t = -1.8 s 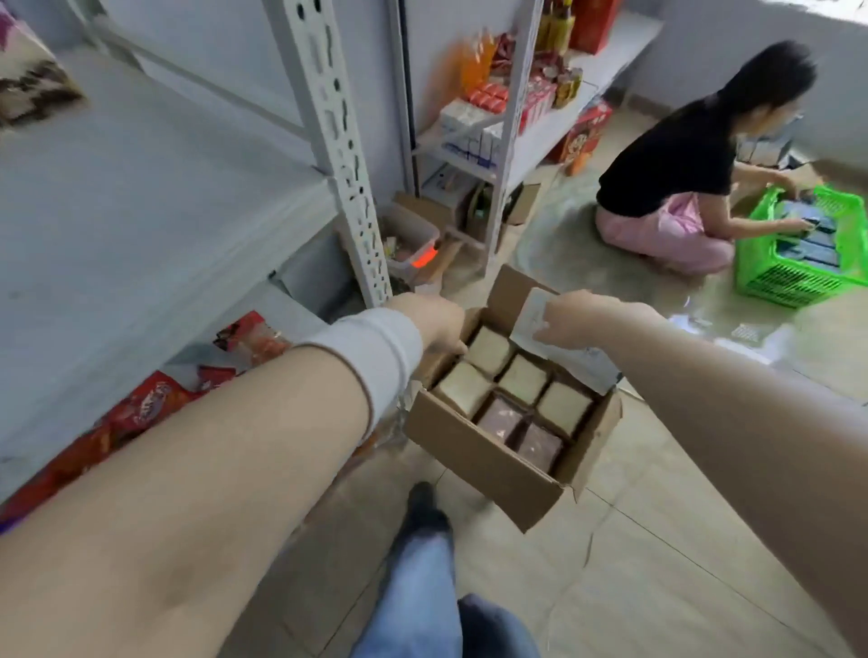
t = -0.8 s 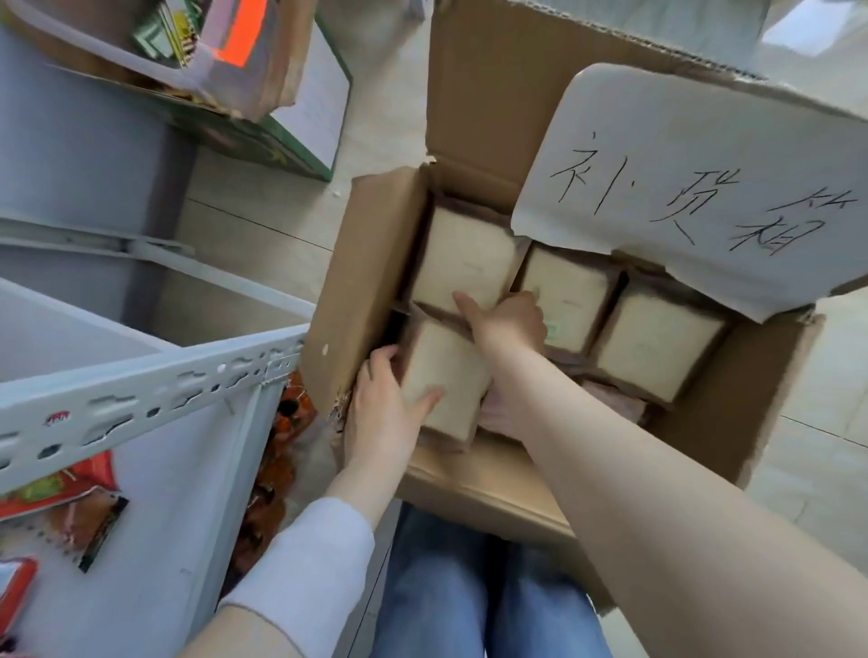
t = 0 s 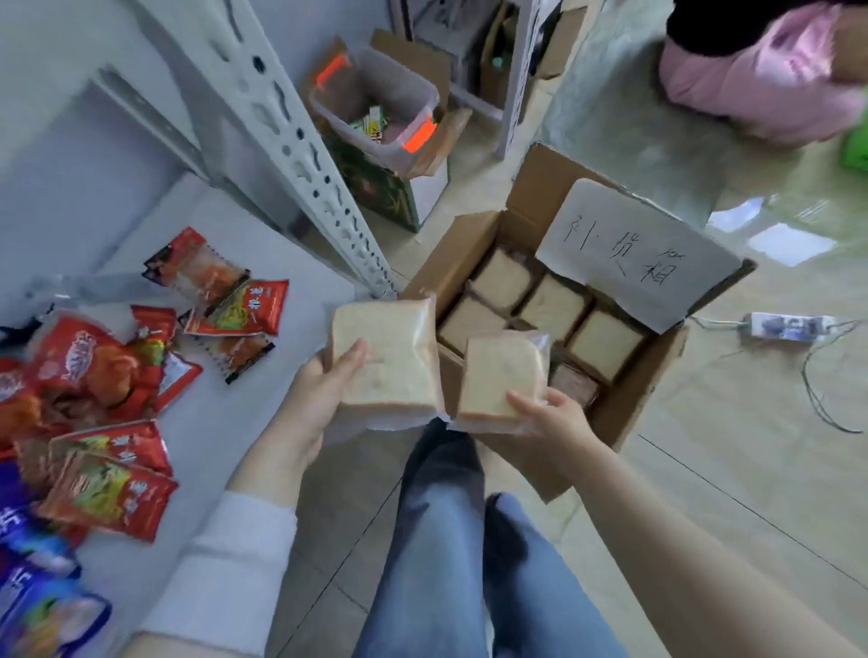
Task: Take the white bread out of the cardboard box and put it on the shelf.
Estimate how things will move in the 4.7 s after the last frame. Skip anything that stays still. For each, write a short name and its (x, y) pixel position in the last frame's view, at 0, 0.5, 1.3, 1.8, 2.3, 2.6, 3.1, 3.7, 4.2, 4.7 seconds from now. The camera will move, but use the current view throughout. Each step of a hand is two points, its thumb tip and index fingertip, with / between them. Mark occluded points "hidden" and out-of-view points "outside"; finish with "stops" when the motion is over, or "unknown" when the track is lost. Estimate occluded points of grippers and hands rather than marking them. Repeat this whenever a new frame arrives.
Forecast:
bagged white bread: (502, 380) outside hidden outside outside hidden hidden hidden hidden hidden
right hand: (508, 392)/(516, 395) outside/(71, 612) outside outside outside outside unknown

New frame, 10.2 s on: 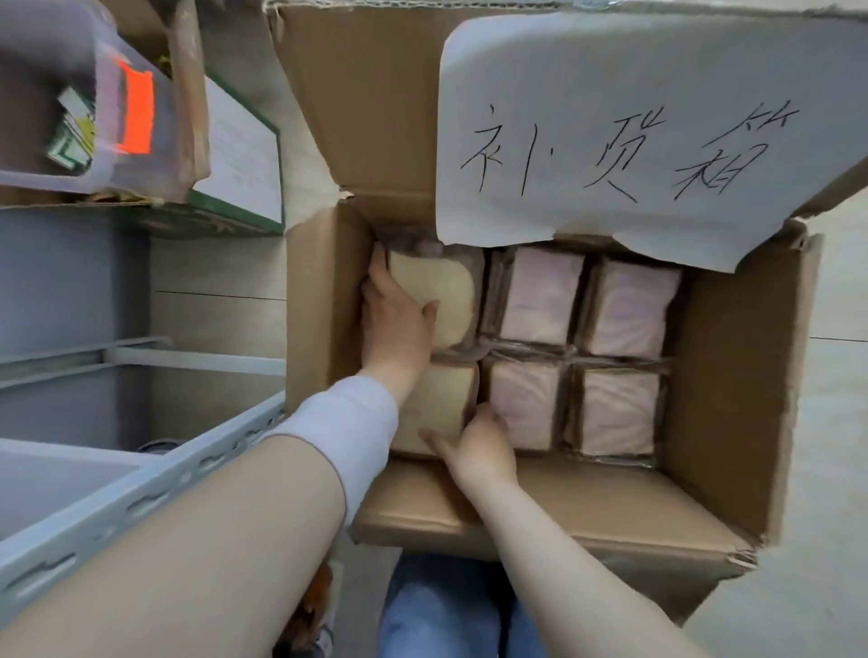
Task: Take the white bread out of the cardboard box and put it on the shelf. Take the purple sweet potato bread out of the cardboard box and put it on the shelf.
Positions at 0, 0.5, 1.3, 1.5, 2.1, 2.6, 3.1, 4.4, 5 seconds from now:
bagged white bread: (437, 406) (477, 446) hidden hidden hidden hidden hidden hidden hidden
left hand: (434, 301)/(374, 247) (424, 294)/(393, 281) unknown
right hand: (421, 427)/(467, 413) (487, 480)/(507, 448) unknown

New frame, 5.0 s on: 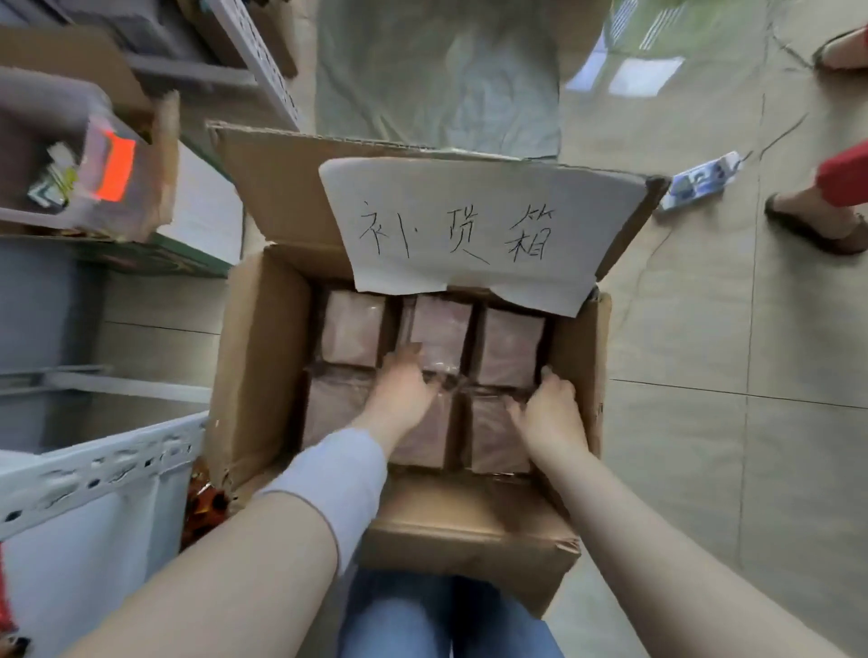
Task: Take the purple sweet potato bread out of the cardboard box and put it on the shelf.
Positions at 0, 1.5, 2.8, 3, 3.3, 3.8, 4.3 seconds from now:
bagged purple sweet potato bread: (425, 429) outside hidden hidden hidden hidden hidden
bagged purple sweet potato bread: (499, 434) (470, 618) hidden hidden hidden hidden hidden
left hand: (440, 373)/(417, 345) outside unknown
right hand: (506, 394)/(550, 369) outside unknown

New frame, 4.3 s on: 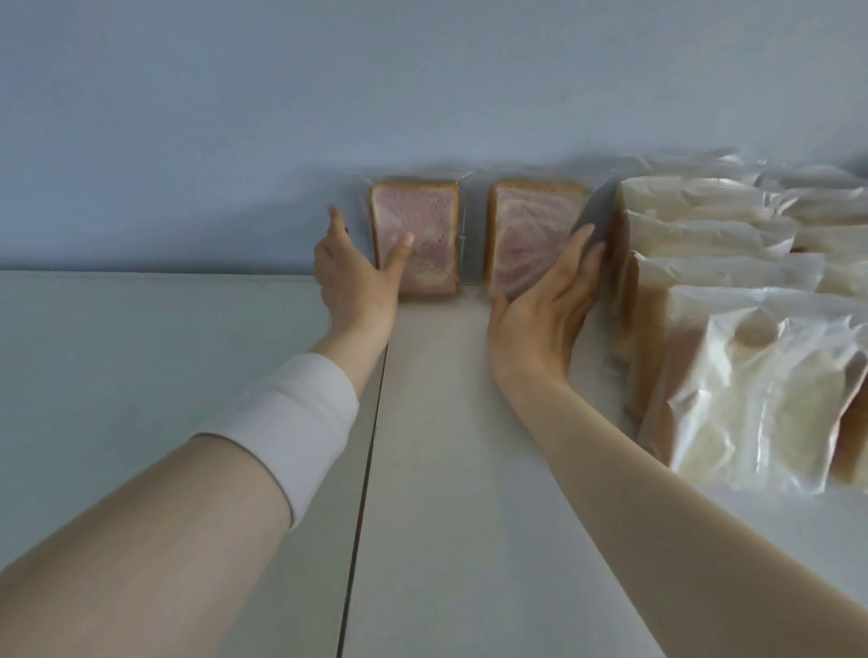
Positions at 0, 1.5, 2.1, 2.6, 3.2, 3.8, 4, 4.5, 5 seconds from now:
bagged purple sweet potato bread: (416, 239) hidden hidden hidden hidden hidden (424, 213) stops
bagged purple sweet potato bread: (534, 239) hidden hidden hidden hidden hidden (540, 210) stops
bagged purple sweet potato bread: outside outside outside outside outside hidden hidden hidden (410, 278)
bagged purple sweet potato bread: hidden outside outside outside outside hidden hidden outside (534, 260)

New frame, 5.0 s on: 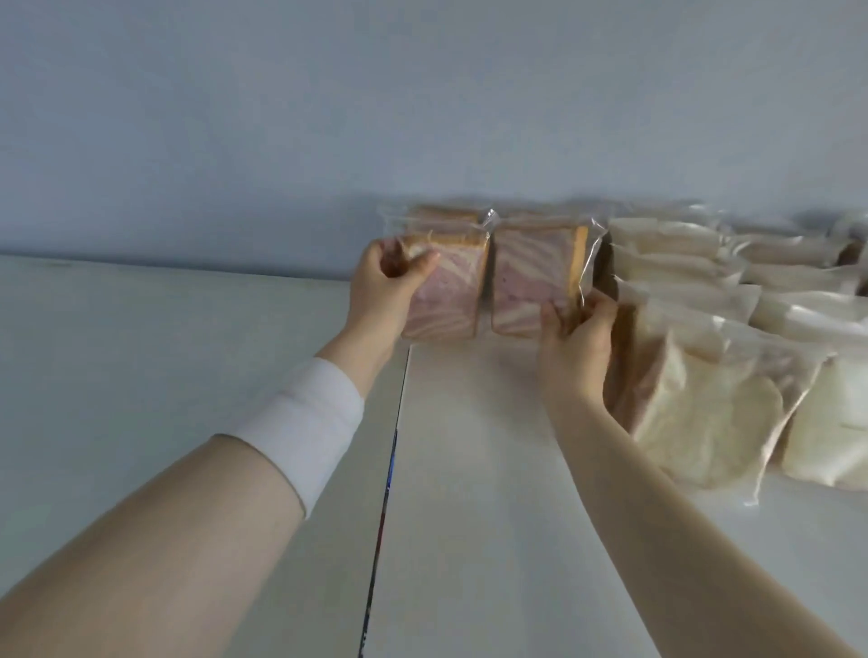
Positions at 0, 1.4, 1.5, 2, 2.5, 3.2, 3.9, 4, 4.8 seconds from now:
bagged purple sweet potato bread: (442, 285) (446, 252) stops
left hand: (433, 254)/(408, 248) (440, 550)/(446, 501) outside/(496, 596) unknown
right hand: (551, 307)/(578, 291) (581, 630)/(609, 572) outside unknown

